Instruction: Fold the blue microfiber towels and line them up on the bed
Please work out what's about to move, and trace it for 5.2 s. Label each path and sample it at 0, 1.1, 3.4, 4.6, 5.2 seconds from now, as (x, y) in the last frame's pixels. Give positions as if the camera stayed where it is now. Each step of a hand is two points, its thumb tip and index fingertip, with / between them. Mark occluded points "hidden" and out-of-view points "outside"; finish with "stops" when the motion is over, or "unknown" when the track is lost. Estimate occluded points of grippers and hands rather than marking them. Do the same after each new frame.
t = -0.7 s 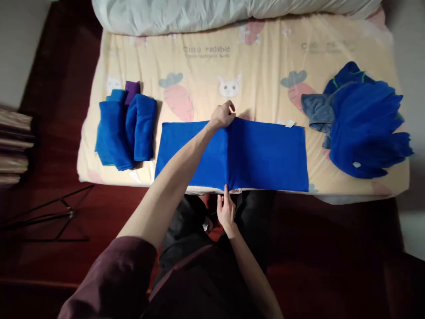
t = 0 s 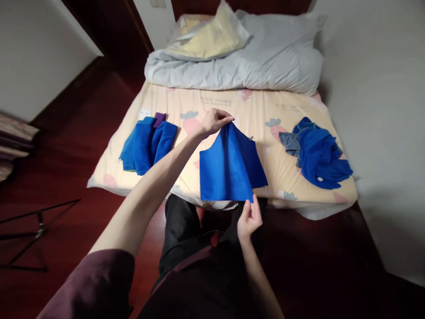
blue microfiber towel: (232, 167) (208, 208) (222, 166) (222, 174) (224, 173)
left hand: (233, 119)/(231, 123) (121, 172)/(139, 146) (197, 185)/(196, 181) (198, 184)/(198, 185) (208, 146)/(205, 146)
right hand: (248, 203)/(252, 195) (294, 201)/(304, 190) (245, 188)/(254, 191) (245, 191)/(252, 192) (244, 149)/(247, 150)

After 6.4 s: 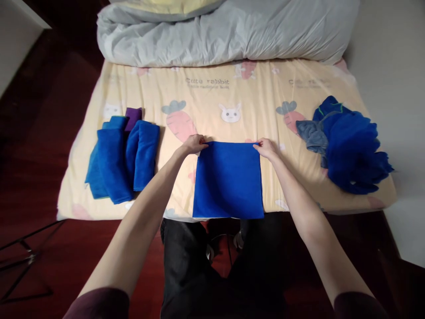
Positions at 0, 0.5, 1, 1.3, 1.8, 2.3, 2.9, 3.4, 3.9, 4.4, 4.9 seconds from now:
blue microfiber towel: (228, 180) (230, 168) (230, 168) (228, 167) (229, 172) (229, 172) (229, 172) (229, 171) (230, 178) (229, 183) (230, 182)
left hand: (206, 147)/(205, 145) (202, 132)/(201, 127) (219, 148)/(212, 137) (225, 175)/(224, 162) (198, 228)/(200, 210) (209, 250)/(210, 248) (193, 233)/(195, 214) (198, 211)/(197, 202) (196, 212)/(198, 213) (195, 221)/(193, 217) (202, 225)/(198, 213)
right hand: (254, 146)/(254, 145) (251, 128)/(252, 126) (245, 141)/(251, 132) (229, 171)/(231, 158) (258, 202)/(260, 189) (270, 217)/(265, 208) (266, 211)/(264, 200) (263, 211)/(261, 201) (266, 212)/(265, 213) (266, 217)/(267, 215) (258, 222)/(260, 208)

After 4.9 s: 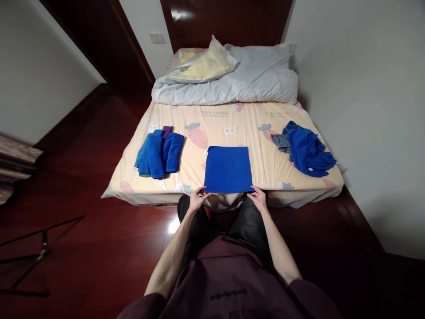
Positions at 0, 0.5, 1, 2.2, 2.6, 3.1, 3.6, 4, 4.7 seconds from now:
left hand: (210, 193)/(207, 187) (208, 188)/(207, 187) (208, 187)/(208, 186) (207, 182)/(205, 189) (207, 184)/(205, 191) (207, 182)/(206, 184) (209, 182)/(207, 179) (212, 198)/(211, 186) (207, 183)/(207, 187)
right hand: (248, 193)/(250, 187) (252, 189)/(250, 187) (250, 190)/(245, 187) (252, 184)/(251, 185) stops

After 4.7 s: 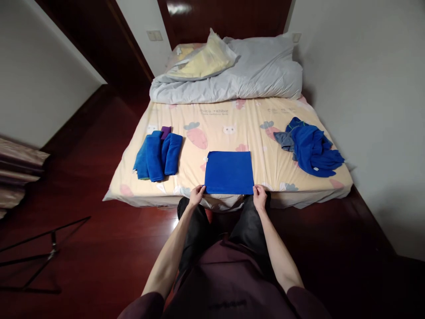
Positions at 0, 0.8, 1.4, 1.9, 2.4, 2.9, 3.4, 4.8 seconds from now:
left hand: (207, 186)/(206, 189) (205, 182)/(205, 185) (205, 182)/(205, 184) (206, 183)/(204, 187) (204, 183)/(203, 188) (209, 192)/(208, 188) (213, 195)/(217, 184) (204, 186)/(206, 183)

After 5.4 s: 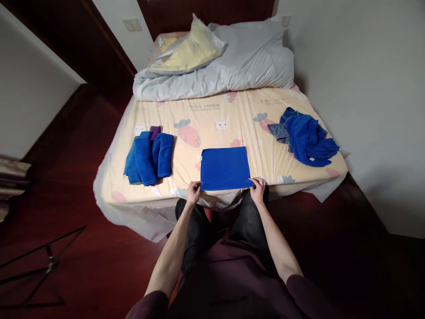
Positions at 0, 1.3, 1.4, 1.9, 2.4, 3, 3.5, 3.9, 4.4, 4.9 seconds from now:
left hand: (201, 185)/(202, 183) (198, 182)/(198, 188) (198, 182)/(198, 188) (198, 182)/(196, 190) (199, 182)/(197, 189) (199, 181)/(196, 188) (197, 182)/(197, 185) (198, 182)/(198, 185) stops
right hand: (253, 186)/(249, 179) (251, 181)/(250, 184) (251, 181)/(250, 184) (251, 181)/(250, 187) (250, 180)/(250, 186) (250, 179)/(250, 186) (250, 179)/(250, 184) (250, 181)/(250, 184) (251, 181)/(249, 184) (251, 182)/(250, 188)

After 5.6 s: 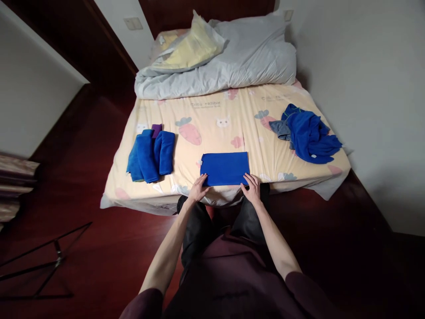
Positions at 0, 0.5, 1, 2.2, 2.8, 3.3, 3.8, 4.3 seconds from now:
left hand: (211, 187)/(209, 176) (203, 186)/(205, 176) (201, 180)/(203, 175) (197, 176)/(198, 178) (197, 174)/(198, 179) (198, 176)/(198, 179) (198, 178)/(198, 181) (199, 181)/(197, 185)
right hand: (243, 184)/(242, 176) (250, 182)/(247, 174) (250, 182)/(247, 173) (249, 179)/(247, 180) (249, 175)/(248, 181) stops

